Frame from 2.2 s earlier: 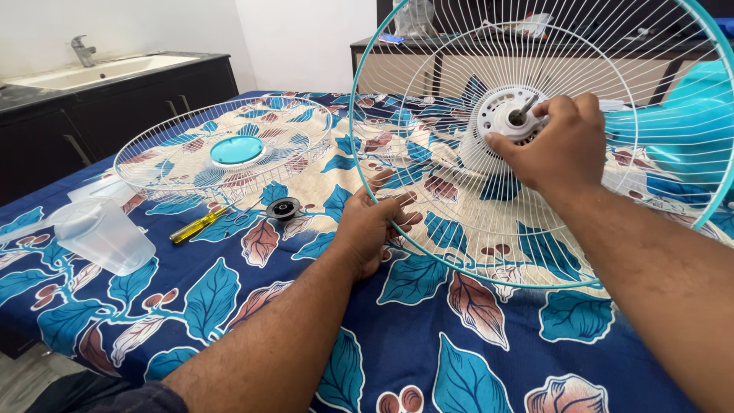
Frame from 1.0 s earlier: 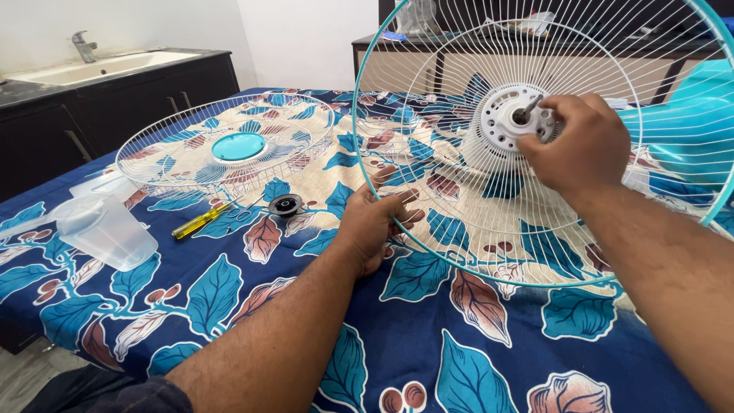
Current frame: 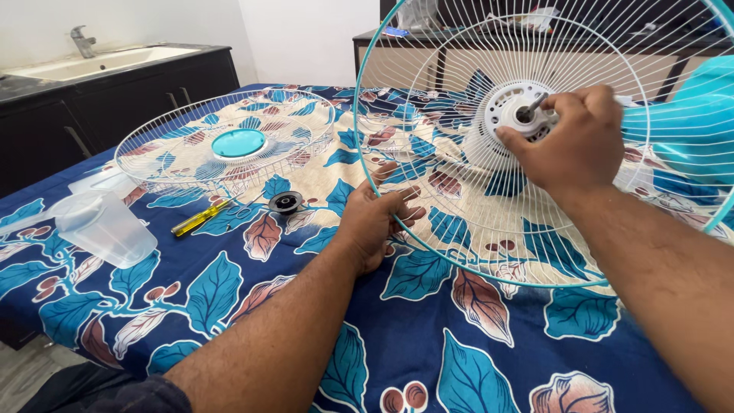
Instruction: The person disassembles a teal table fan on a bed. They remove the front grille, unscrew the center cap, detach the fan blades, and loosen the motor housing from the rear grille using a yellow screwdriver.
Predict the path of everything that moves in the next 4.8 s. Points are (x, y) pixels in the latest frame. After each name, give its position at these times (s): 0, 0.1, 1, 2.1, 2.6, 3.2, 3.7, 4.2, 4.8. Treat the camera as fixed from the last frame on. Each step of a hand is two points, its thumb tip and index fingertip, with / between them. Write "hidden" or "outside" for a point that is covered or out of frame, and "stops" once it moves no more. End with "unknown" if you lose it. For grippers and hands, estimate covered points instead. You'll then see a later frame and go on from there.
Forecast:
right hand: (507, 136)/(551, 115) (507, 136)/(551, 112) (515, 130)/(551, 81) (503, 139)/(552, 110) (551, 130)/(575, 100) (515, 142)/(535, 113) (509, 131)/(556, 124) (539, 132)/(558, 92) (514, 141)/(544, 98)

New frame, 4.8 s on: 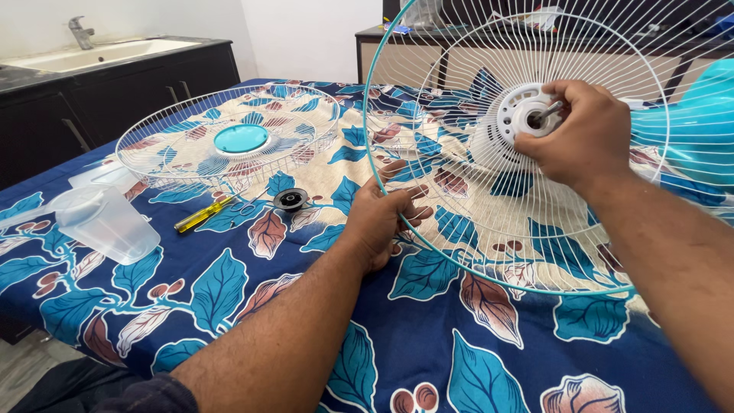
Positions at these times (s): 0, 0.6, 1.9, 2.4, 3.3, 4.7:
teal-rimmed rear fan grille: (537, 117) (533, 118) (534, 117) (529, 124) (514, 113) (523, 114)
left hand: (408, 209)/(401, 164) (413, 199)/(401, 164) (412, 200)/(401, 164) (397, 196)/(367, 162) (519, 172)/(486, 124) (395, 183)/(396, 175)
right hand: (518, 139)/(549, 97) (504, 130)/(562, 121) (552, 129)/(544, 104) (717, 153)/outside (667, 211)/(649, 195) (554, 172)/(596, 133)

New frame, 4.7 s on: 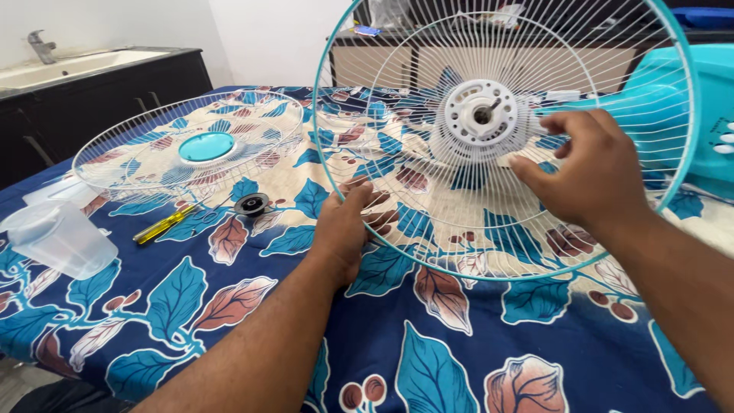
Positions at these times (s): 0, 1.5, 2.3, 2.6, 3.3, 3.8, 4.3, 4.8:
teal-rimmed rear fan grille: (485, 115) (492, 129) (498, 132) (500, 134) (498, 147) (510, 122) (387, 110) (242, 122)
white plastic lock nut: (483, 117) (494, 125) hidden hidden hidden hidden hidden (474, 159)
left hand: (367, 187)/(370, 179) (365, 198)/(371, 178) (356, 195)/(369, 180) (356, 195)/(369, 180) (342, 198)/(358, 181) (321, 201)/(344, 184) (266, 186)/(283, 192) (172, 160)/(195, 179)
right hand: (518, 169)/(554, 130) (487, 151)/(493, 96) (602, 119)/(640, 98) (596, 137)/(620, 131) (593, 138)/(608, 137) (598, 130)/(608, 133) (622, 121)/(629, 127) (469, 172)/(476, 134)

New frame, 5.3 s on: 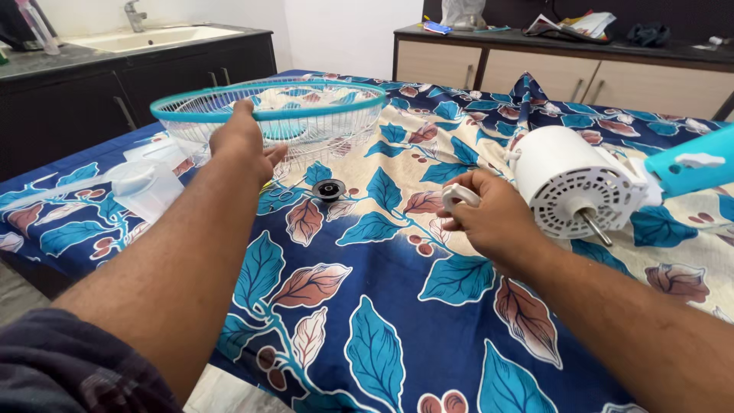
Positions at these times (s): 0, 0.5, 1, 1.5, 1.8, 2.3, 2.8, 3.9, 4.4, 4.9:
white plastic lock nut: (460, 198) (428, 207) (416, 217) (297, 110) hidden hidden hidden hidden hidden hidden
teal fan body with white motor: (705, 158) (705, 158) (705, 158) (705, 158) (705, 158) (705, 158) (705, 158) outside outside outside
yellow screwdriver: (246, 210) (246, 210) (246, 210) (246, 210) (246, 210) (270, 187) (277, 187) (607, 226) (588, 214) (606, 230)
left hand: (242, 100)/(246, 129) (277, 140)/(269, 170) (408, 209)/(408, 205) (283, 100)/(295, 110) (296, 142)/(301, 145) (261, 208)/(263, 198) (259, 205)/(271, 196) (602, 231)/(586, 251) (556, 208)/(568, 223) (579, 214)/(578, 229)
right hand: (447, 203)/(444, 191) (428, 210)/(439, 195) (425, 221)/(418, 199) (426, 218)/(426, 213) (426, 219)/(426, 213) (427, 222)/(424, 218) (425, 216)/(425, 218) outside outside outside

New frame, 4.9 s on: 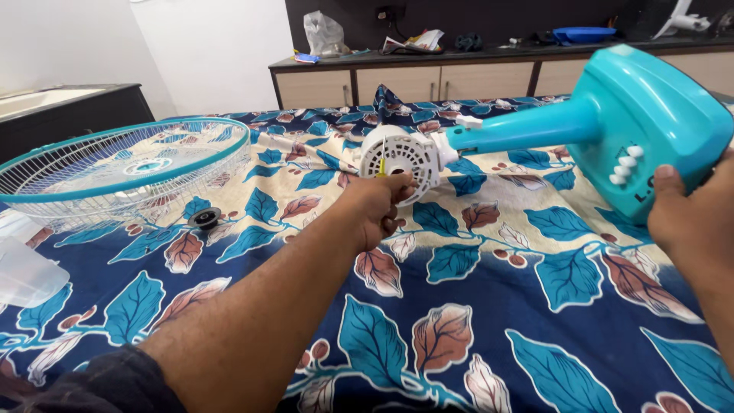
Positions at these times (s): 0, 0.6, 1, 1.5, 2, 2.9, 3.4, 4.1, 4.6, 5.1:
teal fan body with white motor: (541, 125) (558, 133) (563, 137) (546, 128) (545, 137) (559, 141) (558, 142) (556, 139) stops
yellow screwdriver: (381, 172) (369, 216) (435, 287) (486, 251) (488, 261) (434, 244) (434, 253) (435, 242) stops
left hand: (408, 176)/(410, 187) (385, 207)/(392, 222) (449, 259)/(454, 257) (380, 184)/(391, 200) (410, 192)/(417, 207) (452, 254)/(418, 223) (448, 266)/(428, 232) (446, 253)/(409, 216) (447, 247)/(419, 254) (444, 252)/(408, 253)
right hand: (661, 168)/(698, 144) (651, 175)/(715, 158) (435, 229)/(418, 244) (475, 206)/(459, 213) (475, 207)/(457, 216) (433, 204)/(425, 216) (436, 202)/(431, 218) (448, 210)/(429, 213) (443, 201)/(432, 213) (445, 200)/(429, 213)

